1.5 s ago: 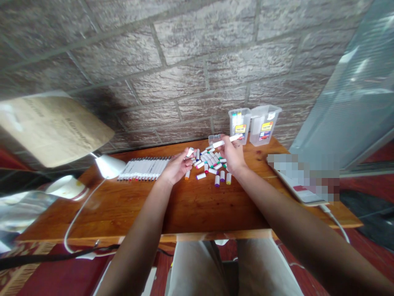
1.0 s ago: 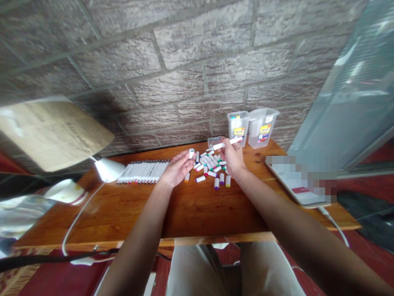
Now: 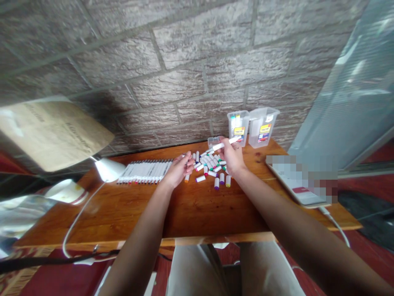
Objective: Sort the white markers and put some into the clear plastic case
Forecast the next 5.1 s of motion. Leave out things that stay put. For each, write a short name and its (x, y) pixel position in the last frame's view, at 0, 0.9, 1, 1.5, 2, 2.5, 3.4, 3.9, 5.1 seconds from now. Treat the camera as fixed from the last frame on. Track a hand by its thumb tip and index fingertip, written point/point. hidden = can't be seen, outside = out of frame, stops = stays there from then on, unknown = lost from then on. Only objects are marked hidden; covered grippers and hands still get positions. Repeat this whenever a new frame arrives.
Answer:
white marker: (225, 143) (218, 143) (217, 146) (212, 150) (209, 153) (217, 147) (209, 153) (221, 144) (217, 147)
white marker cap with gray end: (184, 156) (191, 157) (191, 158) (193, 157) (192, 159) stops
left hand: (194, 152)/(189, 160) (201, 158)/(199, 160) (200, 158)/(199, 163) (200, 160)/(197, 167) (200, 160)/(198, 164) (200, 160)/(198, 166) (198, 160)/(197, 164) (199, 160)/(197, 166) (198, 160)/(199, 162)
right hand: (219, 136)/(220, 143) (209, 138)/(208, 145) (208, 140)/(207, 146) (202, 149)/(201, 152) (199, 153)/(198, 155) (207, 145)/(205, 151) (199, 153)/(199, 155) (210, 142)/(209, 148) (208, 141)/(208, 149)

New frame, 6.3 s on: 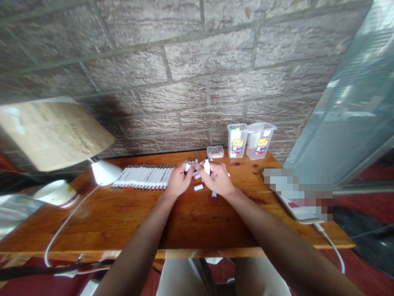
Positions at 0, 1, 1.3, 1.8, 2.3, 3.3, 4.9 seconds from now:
white marker: (207, 167) (212, 172) (213, 170) (216, 172) (215, 171) (215, 168) (225, 153)
right hand: (195, 166)/(206, 179) (208, 163)/(206, 176) (209, 163)/(206, 176) (213, 162)/(207, 176) (211, 163)/(207, 177) (212, 161)/(208, 174) (218, 144)/(212, 153)

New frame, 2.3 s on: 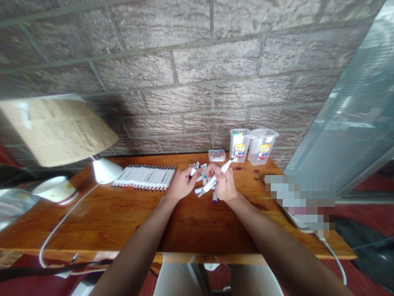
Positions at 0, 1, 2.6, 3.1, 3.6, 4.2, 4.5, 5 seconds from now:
white marker: (217, 176) (217, 173) (227, 158) (220, 157) (220, 156) (215, 161) (212, 163) (212, 164)
left hand: (199, 172)/(199, 176) (200, 171)/(199, 176) (196, 169)/(195, 177) (199, 171)/(197, 176) (201, 173)/(201, 171) (200, 173)/(200, 171) (200, 172)/(201, 169) (199, 171)/(201, 167)
right hand: (214, 168)/(209, 182) (214, 166)/(210, 179) (220, 149)/(214, 158) (210, 156)/(210, 159) (211, 157)/(211, 163) (205, 163)/(203, 164) (203, 165)/(201, 165) (203, 165)/(200, 166)

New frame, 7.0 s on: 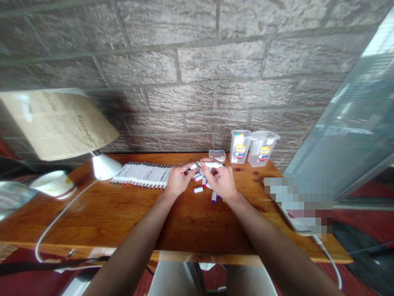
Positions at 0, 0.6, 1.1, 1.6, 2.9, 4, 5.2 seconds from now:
white marker: (212, 164) (214, 164) (215, 163) (224, 157) (229, 155) stops
left hand: (198, 168)/(200, 165) (198, 169)/(200, 165) (199, 169)/(200, 165) (198, 168)/(198, 166) (194, 165)/(191, 166) (187, 168)/(187, 167) (199, 171)/(199, 174)
right hand: (202, 164)/(199, 167) (204, 163)/(201, 165) (205, 162)/(202, 166) (214, 156)/(212, 158) (222, 149)/(220, 163) (220, 150)/(219, 162) (220, 157)/(218, 163)

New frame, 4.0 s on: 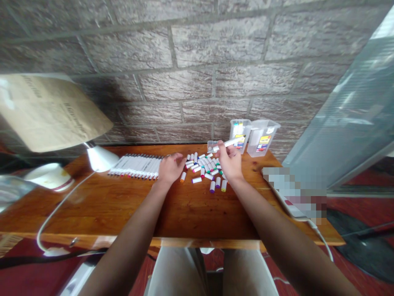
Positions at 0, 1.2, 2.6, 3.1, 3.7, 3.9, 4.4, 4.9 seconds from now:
white marker: (227, 144) (225, 145) (216, 156) (211, 158) (220, 149) (217, 148) (213, 153) (215, 151)
white marker cap with green end: hidden (190, 165) (194, 156) (197, 159) (195, 162) stops
left hand: (185, 160)/(185, 160) (197, 163)/(197, 167) (198, 162)/(199, 162) (202, 165)/(202, 157) (199, 164)/(197, 161) stops
right hand: (218, 141)/(217, 154) (217, 148)/(216, 155) (208, 161)/(209, 155) (200, 158)/(205, 152) (208, 148)/(207, 152) (205, 152)/(204, 153) (202, 155)/(201, 156) (206, 151)/(203, 153)

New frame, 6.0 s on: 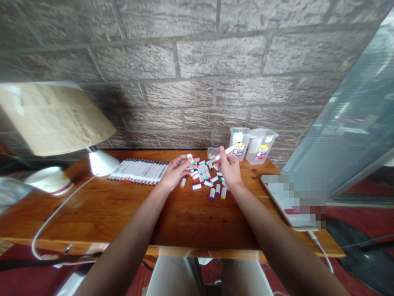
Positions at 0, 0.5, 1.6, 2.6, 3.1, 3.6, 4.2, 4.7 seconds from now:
white marker: (226, 152) (226, 151) (218, 155) (215, 157) (217, 155) (214, 167) (214, 166) (218, 158)
white marker cap with green end: (190, 159) (195, 158) (198, 166) (195, 165) (198, 161) (197, 165) stops
left hand: (195, 158)/(194, 158) (198, 163)/(196, 160) (204, 170)/(201, 166) (202, 168)/(198, 162) (203, 168)/(199, 161) (202, 168)/(198, 163) (201, 168)/(197, 162) (202, 169)/(201, 166)
right hand: (221, 145)/(217, 159) (224, 143)/(219, 157) (209, 151)/(209, 163) (201, 160)/(202, 165) (201, 163)/(200, 161) (198, 167)/(199, 162) (197, 167)/(196, 164) (200, 160)/(201, 161)

